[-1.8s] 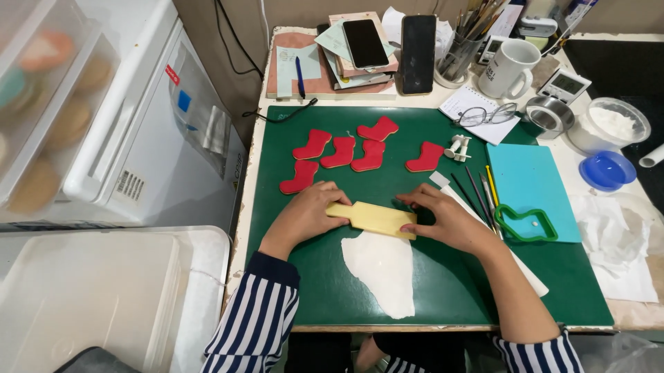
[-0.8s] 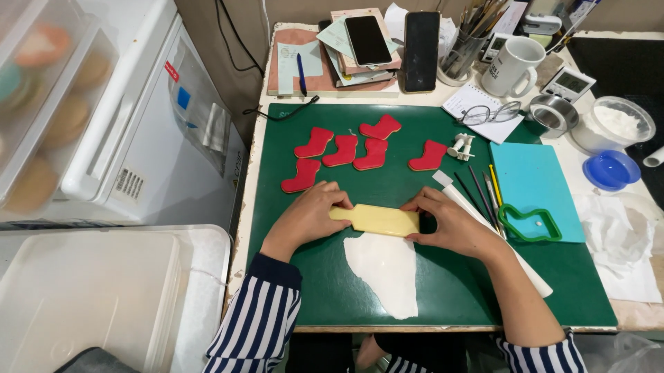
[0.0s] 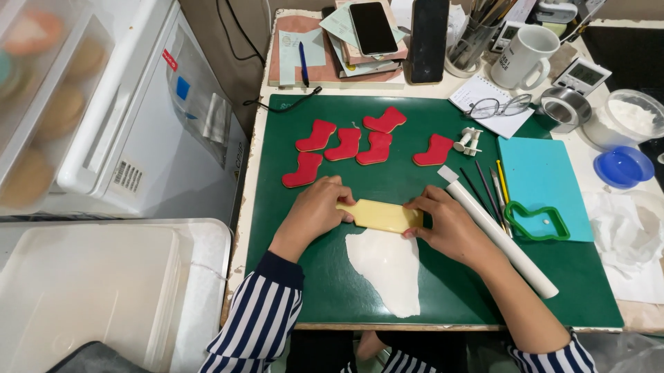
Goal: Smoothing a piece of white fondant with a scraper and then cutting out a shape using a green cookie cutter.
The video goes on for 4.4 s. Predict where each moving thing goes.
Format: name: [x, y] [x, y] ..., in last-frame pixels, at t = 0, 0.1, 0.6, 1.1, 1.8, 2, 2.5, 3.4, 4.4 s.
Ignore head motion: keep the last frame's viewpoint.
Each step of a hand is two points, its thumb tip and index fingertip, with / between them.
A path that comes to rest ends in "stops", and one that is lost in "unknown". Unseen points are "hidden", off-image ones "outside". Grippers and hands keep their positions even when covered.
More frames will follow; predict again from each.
yellow plastic paddle scraper: [379, 216] [379, 216] [368, 214] [368, 215] [368, 215] [370, 215] [379, 214] [372, 245] [363, 244]
left hand: [351, 223]/[348, 210] [350, 222]/[348, 210] [350, 222]/[348, 212] [352, 222]/[347, 213] [351, 221]/[347, 212] [348, 222]/[345, 210] [347, 222]/[350, 206] [339, 249]/[346, 233] [341, 249]/[346, 237]
right hand: [407, 234]/[408, 211] [404, 233]/[401, 208] [369, 184]/[361, 154] [365, 185]/[358, 156] [364, 185]/[358, 155] [373, 183]/[363, 168] [415, 239]/[409, 208] [407, 267]/[402, 236] [369, 224]/[354, 196]

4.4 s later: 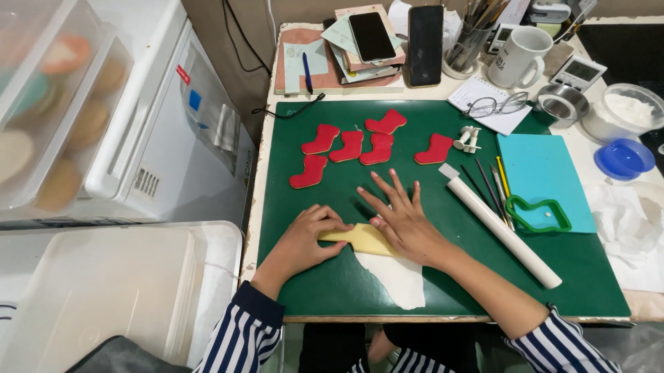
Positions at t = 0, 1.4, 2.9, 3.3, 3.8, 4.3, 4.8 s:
yellow plastic paddle scraper: [366, 238] [359, 236] [373, 233] [378, 262] [379, 271] [372, 272] [369, 267]
left hand: [346, 244]/[350, 233] [343, 242]/[349, 234] [339, 239]/[343, 219] [338, 267]/[344, 251] [340, 276]/[343, 256] [339, 280]/[344, 266] [341, 274]/[347, 258]
right hand: [371, 219]/[356, 193] [361, 225]/[346, 203] [402, 255]/[396, 223] [412, 282]/[404, 243] [412, 291]/[407, 258] [398, 258]/[383, 234] [384, 255]/[373, 224]

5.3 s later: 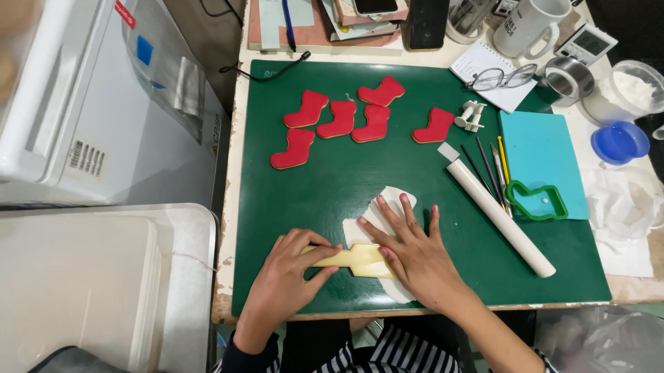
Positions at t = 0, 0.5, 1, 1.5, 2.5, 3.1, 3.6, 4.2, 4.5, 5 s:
yellow plastic paddle scraper: [365, 260] [367, 261] [376, 264] [381, 292] [371, 294] [370, 292] [379, 300] [422, 349] [457, 303] [473, 282]
left hand: [335, 268]/[341, 250] [337, 272]/[342, 247] [336, 279]/[341, 252] [345, 310]/[349, 284] [346, 304]/[345, 288] [347, 301]/[344, 285] [348, 313]/[350, 297] outside/[401, 357] [380, 361]/[387, 335] [347, 360]/[360, 346]
right hand: [380, 249]/[360, 220] [384, 249]/[384, 207] [410, 290]/[402, 259] [419, 320]/[407, 285] [390, 253]/[385, 213] [390, 253]/[381, 216] [433, 259]/[437, 229] [441, 366]/[429, 322] [480, 325]/[470, 292] [519, 276]/[467, 269]

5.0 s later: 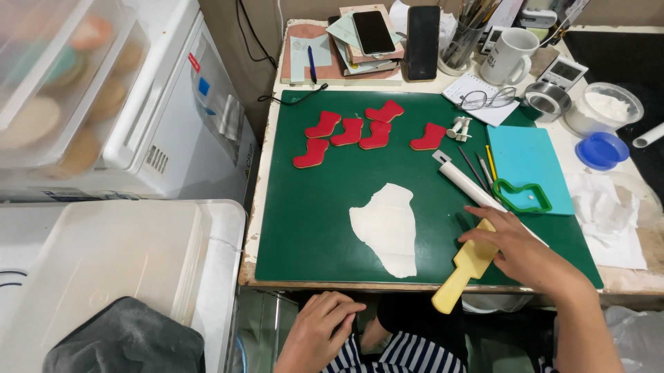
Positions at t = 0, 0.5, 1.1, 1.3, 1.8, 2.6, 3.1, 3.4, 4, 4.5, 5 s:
white fondant sheet: [387, 228] [387, 228] [390, 224] [389, 225] [391, 228] [395, 228] [400, 231] [398, 233] [386, 242] [386, 234] [393, 227]
left hand: [352, 315]/[363, 304] [340, 319]/[352, 310] [350, 316]/[361, 309] [350, 311]/[360, 304] [386, 234]/[397, 229] [393, 193]/[391, 191] [398, 214]/[404, 208] [396, 218]/[402, 215] [373, 235]/[380, 231] [353, 218]/[356, 210] [356, 207]/[358, 202]
right hand: [506, 253]/[460, 246] [415, 187]/[416, 185] [404, 189]/[409, 186] [408, 190]/[406, 190] [405, 190]/[405, 188] [402, 205]/[406, 190] [404, 205]/[406, 201] [403, 233]/[405, 215] [398, 264]/[393, 257] [424, 227]/[414, 230] [424, 218]/[418, 222]

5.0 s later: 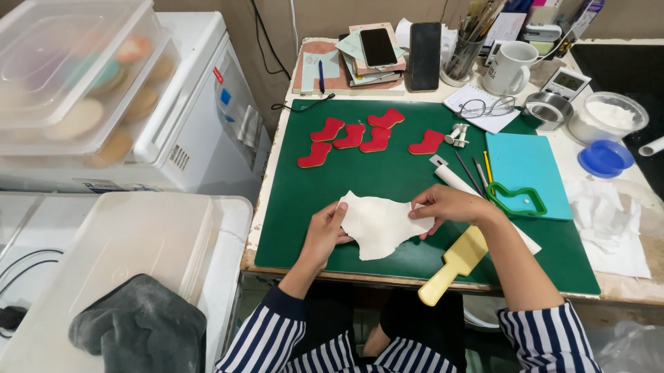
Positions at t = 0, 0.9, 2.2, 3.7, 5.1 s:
yellow plastic paddle scraper: [460, 260] [460, 260] [460, 260] [473, 262] [378, 213]
white fondant sheet: [381, 224] [378, 227] [375, 228] [367, 231] [367, 231]
left hand: [345, 203]/[350, 200] [341, 207]/[343, 198] [364, 239]/[372, 216] [347, 233]/[337, 199] [310, 218]/[302, 199]
right hand: [412, 217]/[407, 222] [418, 209]/[417, 205] [395, 239]/[387, 209] [436, 278]/[451, 251] [393, 223]/[383, 201]

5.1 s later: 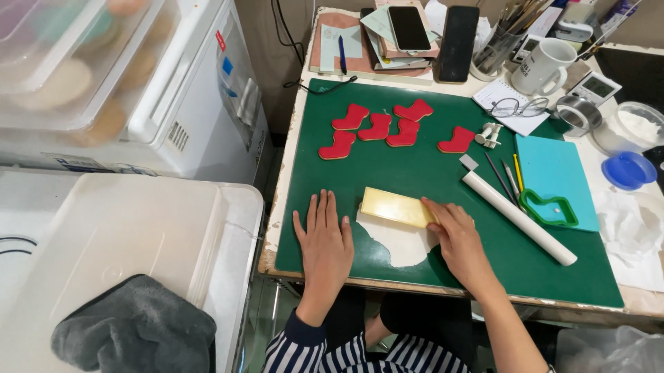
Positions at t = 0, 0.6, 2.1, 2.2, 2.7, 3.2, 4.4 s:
left hand: [345, 216]/[333, 194] [351, 218]/[339, 194] [394, 186]/[412, 155] [395, 187]/[412, 154] [408, 200]/[417, 157] [408, 202]/[419, 158] [370, 150]/[383, 133]

